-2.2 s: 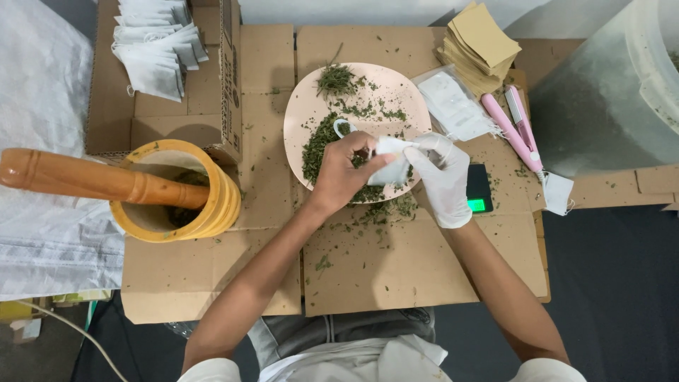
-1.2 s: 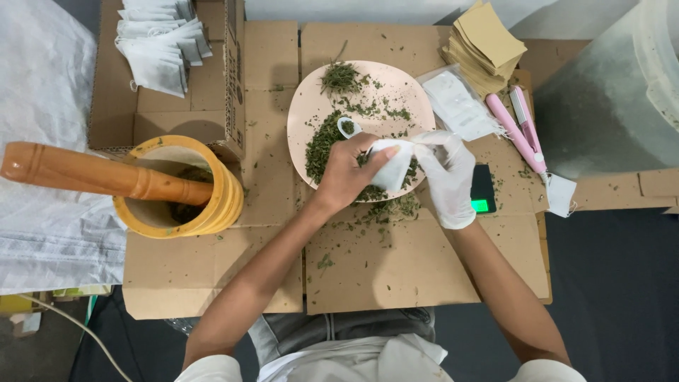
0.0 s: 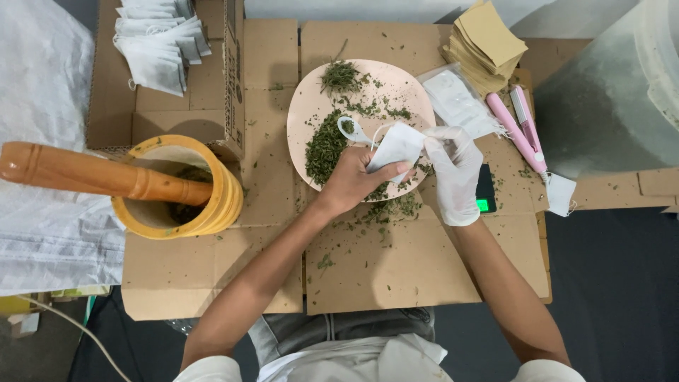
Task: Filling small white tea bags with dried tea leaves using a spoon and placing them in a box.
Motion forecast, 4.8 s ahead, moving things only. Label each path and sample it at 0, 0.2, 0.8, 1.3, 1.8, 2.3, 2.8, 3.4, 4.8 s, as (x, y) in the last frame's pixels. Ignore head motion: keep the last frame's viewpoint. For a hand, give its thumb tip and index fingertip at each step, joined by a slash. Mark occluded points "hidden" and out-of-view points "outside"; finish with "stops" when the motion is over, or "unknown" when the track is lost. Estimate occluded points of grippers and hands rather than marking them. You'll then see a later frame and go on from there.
left hand: (401, 167)/(404, 171) (396, 159)/(395, 175) (402, 160)/(393, 164) (394, 151)/(399, 166) (393, 153)/(396, 151) (409, 177)/(399, 148) (394, 167)/(396, 152) (398, 160)/(393, 150) (398, 171)/(402, 155)
right hand: (429, 138)/(425, 132) (424, 141)/(421, 136) (416, 147)/(417, 143) (411, 145)/(415, 142) (412, 143)/(408, 145) (419, 142)/(417, 144) (427, 138)/(423, 142) (412, 147)/(410, 148) (432, 137)/(429, 135)

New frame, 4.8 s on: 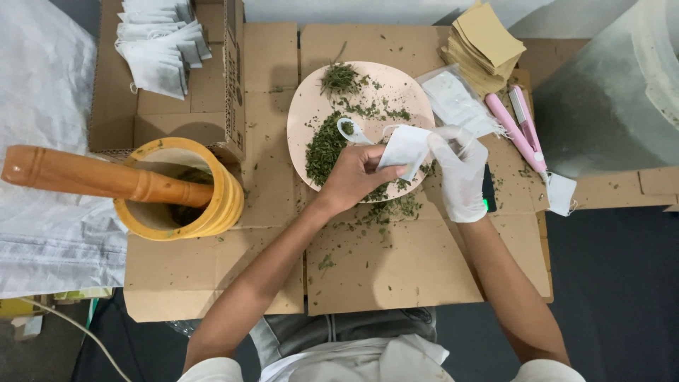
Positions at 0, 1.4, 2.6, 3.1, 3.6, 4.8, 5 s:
filled white tea bag: (404, 152) (495, 174) (487, 172) (487, 172) (485, 163) (313, 48) (192, 43)
left hand: (398, 172)/(402, 155) (383, 134)/(396, 129) (386, 139)/(395, 130) (387, 141)/(395, 130) (386, 143)/(392, 131) (380, 156)/(379, 150) (371, 166)/(361, 178)
right hand: (431, 137)/(429, 136) (523, 181)/(520, 184) (543, 183)/(546, 182) (540, 182)/(542, 180) (502, 158)/(504, 157) (321, 72)/(333, 61) (216, 55)/(222, 47)

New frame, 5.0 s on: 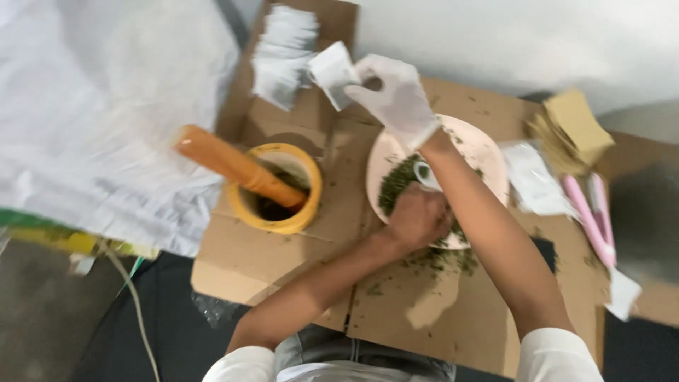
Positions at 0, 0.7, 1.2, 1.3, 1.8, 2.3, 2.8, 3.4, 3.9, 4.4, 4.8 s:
filled white tea bag: (334, 75) (272, 88) (265, 89) (265, 88) (266, 79) (271, 85) (271, 89) (271, 89) (271, 89) (275, 83) (272, 80)
bunch of filled white tea bags: (284, 53) (284, 53) (284, 53) (284, 53) (288, 36) (289, 44) (286, 46) (285, 47) (284, 44) (288, 40) (290, 40)
right hand: (346, 87)/(355, 82) (282, 88)/(287, 67) (272, 117)/(292, 81) (276, 119)/(294, 79) (289, 94)/(296, 51) (277, 101)/(309, 28) (282, 12)/(317, 33) (294, 0)/(303, 39) (275, 62)/(291, 42) (292, 84)/(304, 67) (289, 96)/(295, 65)

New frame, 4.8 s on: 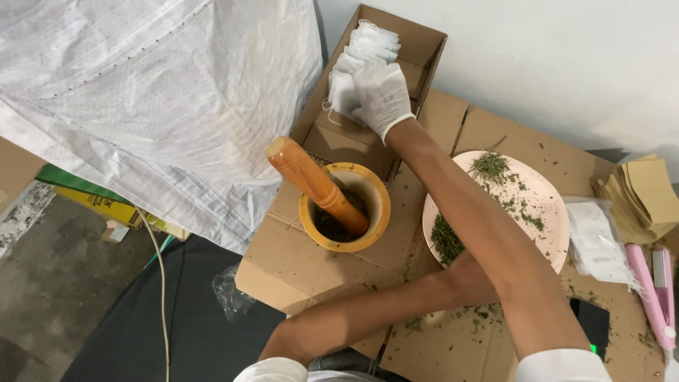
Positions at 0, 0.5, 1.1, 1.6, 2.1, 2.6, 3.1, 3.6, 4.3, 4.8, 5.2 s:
filled white tea bag: (343, 94) (343, 100) (345, 106) (346, 108) (344, 113) (334, 129) (326, 124) (327, 120) (345, 99) stops
left hand: (491, 262)/(485, 268) (491, 262)/(484, 268) (488, 262)/(482, 267) (474, 235)/(466, 237) (432, 169)/(433, 146) (370, 117)/(337, 127) (434, 94)/(448, 76) (336, 77)/(342, 63) (343, 103)/(345, 77) (342, 96)/(359, 60) (341, 90)/(343, 68)
right hand: (355, 111)/(370, 84) (345, 111)/(374, 87) (341, 109)/(376, 93) (344, 98)/(379, 92) (351, 95)/(375, 96) (356, 101)/(335, 92) (346, 135)/(346, 124) (332, 147)/(333, 106) (345, 93)/(368, 84) (350, 106)/(378, 81) (353, 98)/(378, 72)

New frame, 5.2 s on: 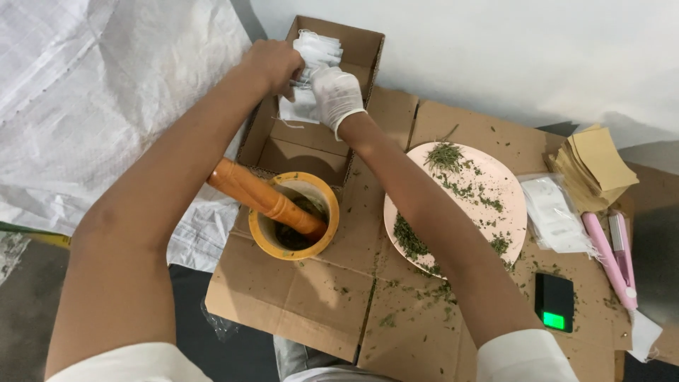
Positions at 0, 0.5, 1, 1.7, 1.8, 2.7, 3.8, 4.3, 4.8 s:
left hand: (291, 102)/(290, 81) (286, 98)/(287, 89) (297, 101)/(296, 83) (287, 89)/(292, 89) (285, 85)/(291, 89) (291, 95)/(290, 80) (314, 47)/(292, 58) (438, 153)/(418, 175) (499, 238)/(503, 227)
right hand: (308, 108)/(325, 80) (311, 113)/(324, 93) (297, 108)/(319, 80) (334, 84)/(328, 73) (329, 85)/(324, 85) (324, 86)/(319, 85) (345, 105)/(336, 104) (454, 179)/(444, 172) (523, 244)/(528, 232)

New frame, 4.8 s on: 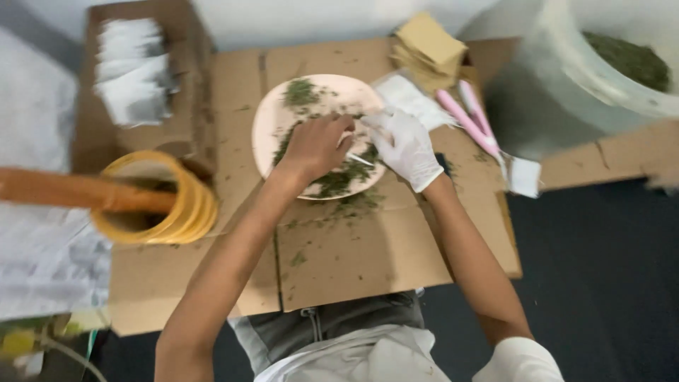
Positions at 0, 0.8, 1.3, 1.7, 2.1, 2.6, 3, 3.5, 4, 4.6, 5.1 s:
empty white tea bag: hidden hidden (422, 112) (430, 101) (333, 127) (329, 146) (336, 148) (327, 157) (321, 148) (312, 150) (315, 163)
left hand: (349, 136)/(352, 127) (399, 124)/(418, 113) (397, 121)/(415, 113) (389, 99)/(402, 89) (326, 131)/(323, 131) (329, 143)/(327, 139) (331, 153)/(332, 144) (325, 148)/(330, 138) (321, 145)/(322, 136) (322, 147)/(315, 144) (318, 139)/(329, 157)
right hand: (365, 131)/(363, 118) (425, 133)/(426, 125) (430, 134)/(435, 128) (446, 106)/(451, 97) (346, 123)/(348, 113) (333, 138)/(338, 135) (330, 148)/(333, 144) (337, 141)/(341, 133) (327, 140)/(325, 133) (322, 150)/(326, 146) (326, 147)/(329, 145)

